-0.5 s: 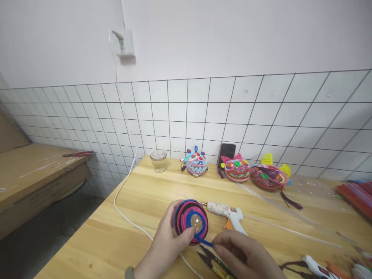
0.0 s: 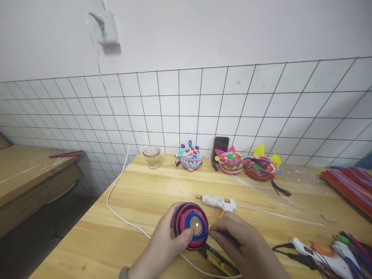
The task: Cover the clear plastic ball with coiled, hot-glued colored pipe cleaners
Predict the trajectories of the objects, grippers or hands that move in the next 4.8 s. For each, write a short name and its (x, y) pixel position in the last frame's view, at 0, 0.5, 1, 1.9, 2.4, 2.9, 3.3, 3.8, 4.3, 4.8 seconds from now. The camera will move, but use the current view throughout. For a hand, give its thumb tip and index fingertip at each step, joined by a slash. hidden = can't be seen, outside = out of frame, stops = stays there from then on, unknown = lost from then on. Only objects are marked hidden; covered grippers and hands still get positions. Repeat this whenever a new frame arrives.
plastic ball wrapped in colored pipe cleaners: (191, 226) (192, 230) (194, 234) (194, 221) (193, 222) (191, 222) (192, 224) (192, 226) (190, 225) (189, 223)
blue pipe cleaner: (209, 232) (210, 233) (210, 235) (210, 231) (208, 234) (207, 237) (209, 238) (209, 243) (204, 239) (211, 239)
left hand: (192, 227)/(188, 205) (194, 231)/(192, 209) (193, 232)/(190, 209) (204, 240)/(188, 203) (203, 235)/(193, 204) (199, 231)/(192, 206) (197, 235)/(193, 208) (197, 234)/(193, 209) (196, 230)/(193, 210) (193, 226)/(189, 207)
right hand: (212, 231)/(210, 240) (211, 233)/(209, 239) (210, 234)/(208, 239) (210, 230)/(211, 239) (208, 234)/(209, 245) (207, 241)/(202, 245) (211, 239)/(204, 240) (212, 239)/(200, 236) (211, 242)/(195, 224) (210, 242)/(198, 215)

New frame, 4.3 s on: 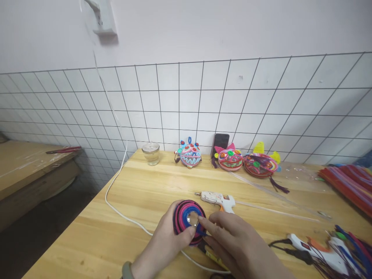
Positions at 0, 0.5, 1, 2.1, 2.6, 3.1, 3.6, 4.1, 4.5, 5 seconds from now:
plastic ball wrapped in colored pipe cleaners: (189, 222) (188, 219) (192, 226) (196, 235) (196, 231) (194, 227) (192, 225) (194, 223) (194, 221) (189, 219)
blue pipe cleaner: (203, 235) (210, 235) (216, 226) (217, 232) (219, 231) (217, 232) (214, 233) (218, 229) (216, 230) (210, 235)
left hand: (195, 226)/(192, 206) (192, 222)/(188, 203) (197, 235)/(195, 209) (200, 251)/(197, 218) (199, 235)/(195, 206) (204, 243)/(198, 212) (202, 241)/(197, 210) (207, 252)/(193, 205) (201, 232)/(192, 201) (195, 224)/(187, 200)
right hand: (211, 238)/(195, 220) (209, 238)/(198, 211) (216, 225)/(209, 201) (214, 233)/(204, 202) (215, 231)/(205, 198) (212, 232)/(206, 198) (208, 231)/(207, 198) (212, 224)/(211, 193) (210, 225)/(212, 195) (206, 229)/(203, 204)

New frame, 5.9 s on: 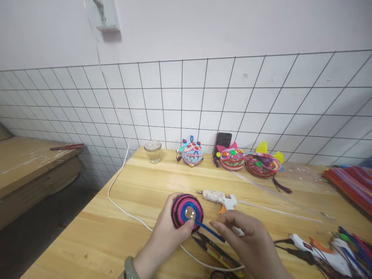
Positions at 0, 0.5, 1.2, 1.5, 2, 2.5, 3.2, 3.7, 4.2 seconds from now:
plastic ball wrapped in colored pipe cleaners: (187, 214) (182, 208) (182, 206) (182, 207) (184, 209) (185, 210) (190, 218) (180, 202) (176, 200)
blue pipe cleaner: (209, 230) (203, 220) (200, 216) (201, 218) (204, 222) (207, 224) (208, 227) (199, 215) (196, 209)
left hand: (193, 219)/(185, 196) (189, 211)/(181, 193) (188, 204)/(180, 191) (189, 207)/(180, 193) (190, 210)/(180, 193) (192, 214)/(183, 194) (195, 223)/(189, 200) (183, 208)/(172, 189) (179, 205)/(167, 187)
right hand: (214, 221)/(219, 234) (215, 212)/(220, 234) (211, 219)/(220, 237) (217, 214)/(212, 212) (213, 221)/(208, 220) (207, 229)/(203, 226) (209, 225)/(203, 228) (228, 211)/(239, 224) (226, 200)/(235, 216)

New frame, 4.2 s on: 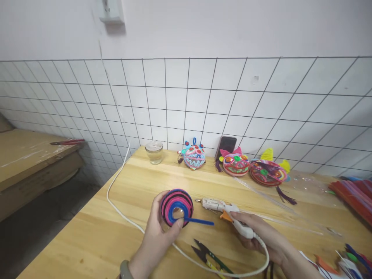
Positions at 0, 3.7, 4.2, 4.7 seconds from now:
plastic ball wrapped in colored pipe cleaners: (177, 208) (171, 203) stops
blue pipe cleaner: (198, 221) (184, 212) (184, 215) (191, 217)
white hot glue gun with orange trigger: (224, 208) hidden hidden (235, 209)
left hand: (181, 215)/(168, 194) (180, 216)/(166, 188) (180, 217)/(169, 189) (174, 210)/(161, 186)

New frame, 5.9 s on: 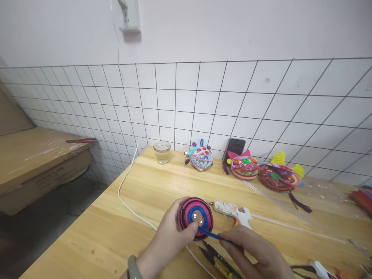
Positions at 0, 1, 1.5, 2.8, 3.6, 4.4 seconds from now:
plastic ball wrapped in colored pipe cleaners: (195, 218) (204, 236) (204, 237) (203, 240) (203, 231) (200, 228)
blue pipe cleaner: (212, 235) (225, 235) (225, 236) (221, 238) (222, 235) (216, 238)
left hand: (197, 222)/(193, 200) (206, 248)/(204, 213) (211, 254)/(205, 214) (211, 265)/(201, 216) (215, 262)/(194, 198) (209, 234)/(202, 206)

